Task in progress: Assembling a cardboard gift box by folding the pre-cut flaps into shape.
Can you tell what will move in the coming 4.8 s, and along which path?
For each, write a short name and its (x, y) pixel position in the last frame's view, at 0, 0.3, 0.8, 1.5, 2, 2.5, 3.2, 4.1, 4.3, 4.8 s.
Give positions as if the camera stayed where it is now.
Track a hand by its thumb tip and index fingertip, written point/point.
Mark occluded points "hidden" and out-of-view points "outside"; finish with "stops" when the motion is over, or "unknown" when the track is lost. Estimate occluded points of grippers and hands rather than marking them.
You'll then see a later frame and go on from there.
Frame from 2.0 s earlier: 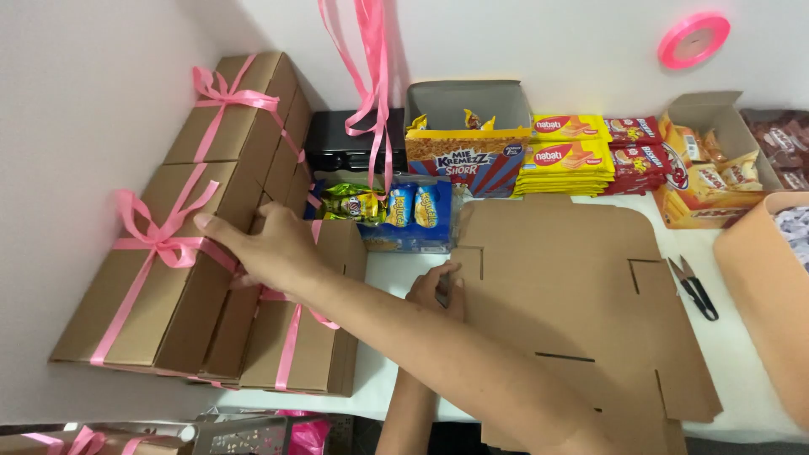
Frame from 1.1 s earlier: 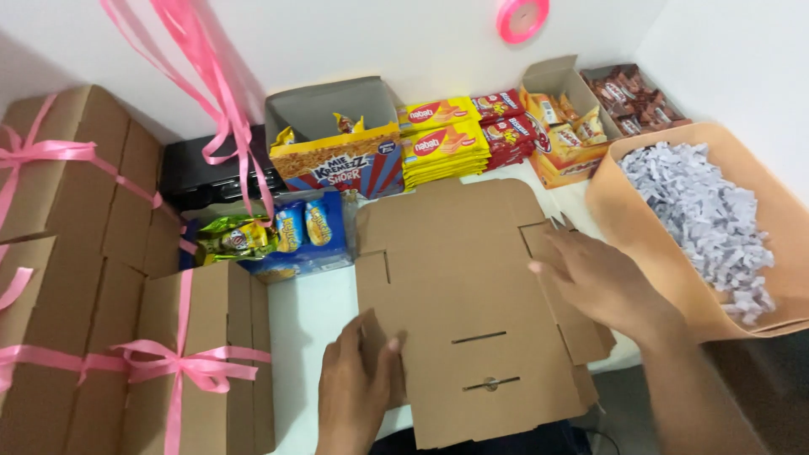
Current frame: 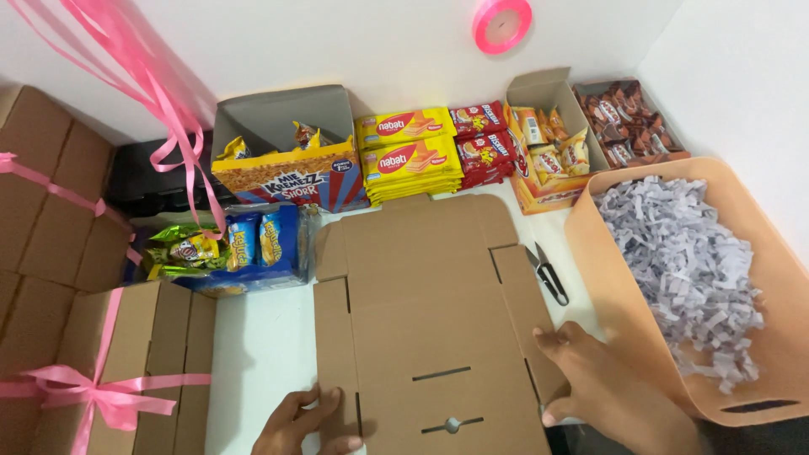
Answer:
flat die-cut cardboard box blank: (436, 335) (431, 334) (424, 339) (424, 339) (427, 338) (415, 343) (405, 289) (411, 293) (409, 294) (410, 303)
left hand: (356, 441)/(343, 397) (379, 378)/(346, 342) (409, 378)/(364, 333) (404, 375)/(362, 333) (402, 376)/(363, 334) (405, 379)/(364, 335) (423, 346)/(391, 290) (415, 335)/(404, 291) (416, 335)/(404, 291) (425, 329)/(415, 284)
right hand: (550, 422)/(539, 336) (518, 380)/(548, 347) (416, 221)/(435, 206) (415, 207)/(436, 206) (412, 212)/(432, 206) (407, 227)/(451, 200) (419, 188)/(417, 162) (421, 197)/(426, 187) (422, 189)/(430, 190) (429, 210)/(436, 204)

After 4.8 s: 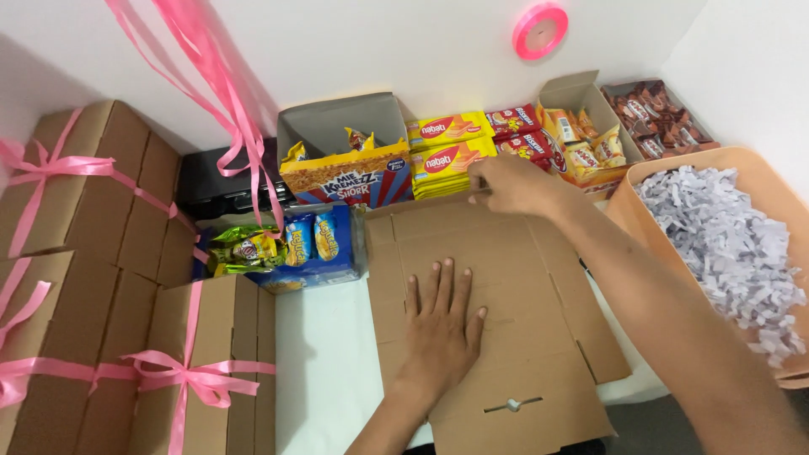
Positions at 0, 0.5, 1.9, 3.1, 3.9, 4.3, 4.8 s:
left hand: (481, 311)/(468, 271) (481, 309)/(464, 283) (425, 327)/(398, 289) stops
right hand: (475, 202)/(481, 197) (525, 272)/(479, 252) (506, 268)/(520, 226) (469, 261)/(484, 221) (407, 278)/(408, 239) (500, 245)/(522, 211) (408, 265)/(420, 226)

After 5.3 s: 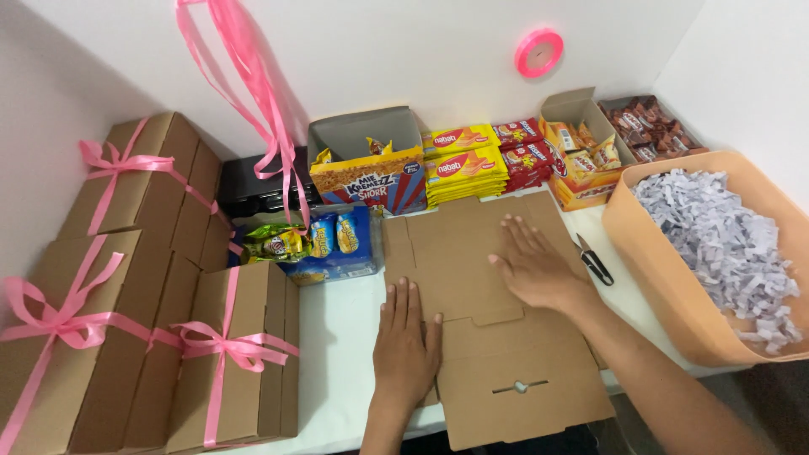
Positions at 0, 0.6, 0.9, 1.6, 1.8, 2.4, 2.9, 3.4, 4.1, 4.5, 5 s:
left hand: (436, 318)/(411, 286) (430, 317)/(412, 281) (435, 317)/(411, 284) (433, 318)/(415, 283) (438, 317)/(413, 285) (450, 328)/(418, 283) (449, 327)/(415, 284) (452, 324)/(419, 285) (448, 319)/(421, 287) (450, 329)/(418, 286) (452, 325)/(420, 294)
right hand: (494, 254)/(505, 223) (405, 278)/(413, 246) (440, 269)/(443, 237) (413, 286)/(422, 252) (435, 280)/(439, 249) (474, 271)/(488, 238) (440, 274)/(440, 243) (500, 264)/(516, 240) (510, 263)/(511, 241) (470, 270)/(476, 245) (504, 267)/(512, 244)

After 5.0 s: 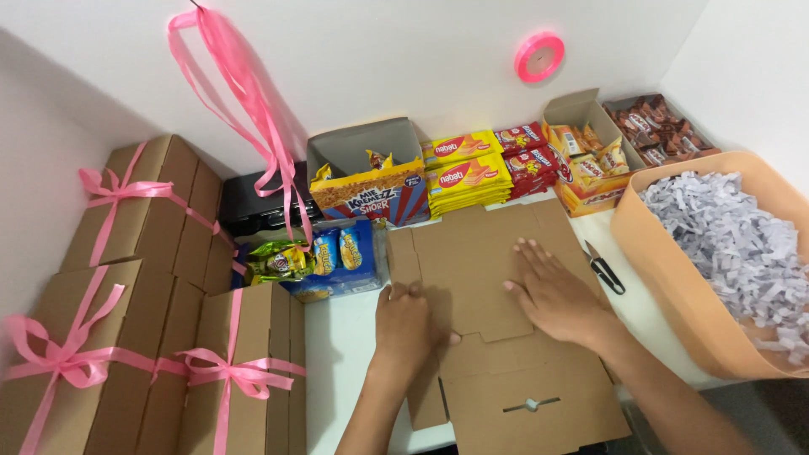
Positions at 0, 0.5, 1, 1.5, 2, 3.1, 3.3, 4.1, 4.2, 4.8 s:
left hand: (457, 338)/(424, 306) (443, 336)/(427, 313) (456, 342)/(417, 301) (459, 344)/(420, 311) (458, 337)/(421, 295) (448, 339)/(429, 298) (455, 345)/(417, 297) (450, 337)/(426, 308) (451, 341)/(425, 307) (467, 355)/(434, 277)
right hand: (509, 278)/(516, 252) (440, 301)/(439, 273) (499, 273)/(517, 241) (445, 294)/(450, 265) (441, 283)/(463, 251) (410, 298)/(412, 275) (453, 279)/(456, 249) (454, 273)/(446, 263) (473, 270)/(468, 258) (536, 323)/(535, 263)

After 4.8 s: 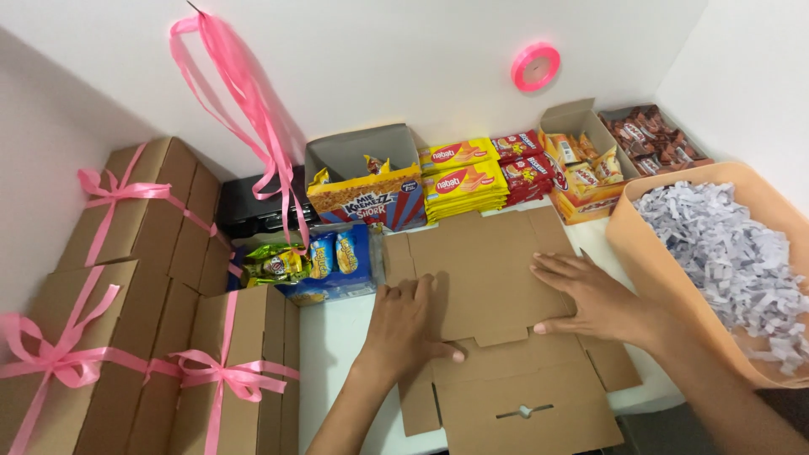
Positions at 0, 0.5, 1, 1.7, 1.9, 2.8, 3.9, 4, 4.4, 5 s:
left hand: (461, 360)/(430, 281) (447, 318)/(422, 273) (422, 255)/(402, 256) (426, 268)/(379, 239) (425, 268)/(397, 240) (414, 269)/(397, 250) (408, 276)/(396, 251) stops
right hand: (530, 329)/(530, 269) (539, 282)/(540, 275) (520, 231)/(556, 223) (521, 242)/(550, 200) (523, 245)/(535, 213) (439, 265)/(449, 240) (437, 266)/(443, 243) (417, 273)/(423, 247) (477, 253)/(487, 231) (433, 270)/(438, 245)

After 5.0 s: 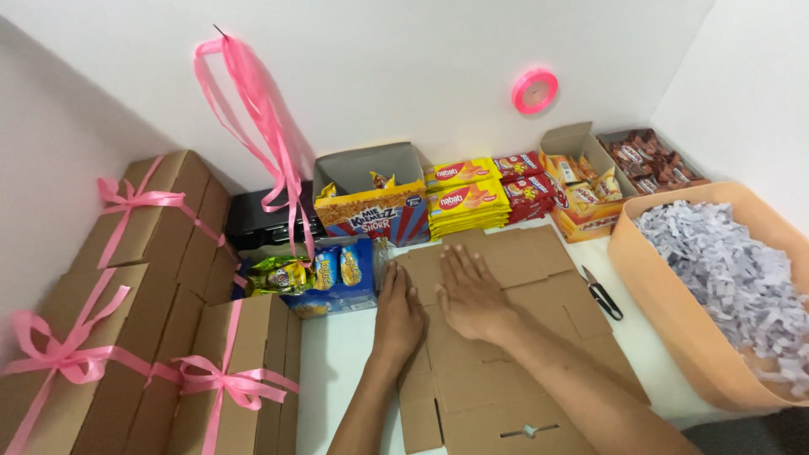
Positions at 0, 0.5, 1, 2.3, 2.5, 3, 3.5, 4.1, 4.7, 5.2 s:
left hand: (412, 289)/(401, 267) (412, 290)/(405, 266) (411, 290)/(405, 265) (410, 291)/(403, 267) (410, 290)/(403, 266) (412, 290)/(405, 267) (410, 291)/(405, 267) (412, 291)/(407, 266) (410, 314)/(404, 267) (505, 266)/(510, 248)
right hand: (436, 284)/(442, 260) (474, 268)/(488, 245) (482, 266)/(502, 244) (506, 265)/(522, 243) (504, 264)/(521, 243) (417, 290)/(420, 265) (517, 259)/(529, 238) (417, 286)/(418, 261) (517, 254)/(521, 236) (520, 254)/(522, 239)

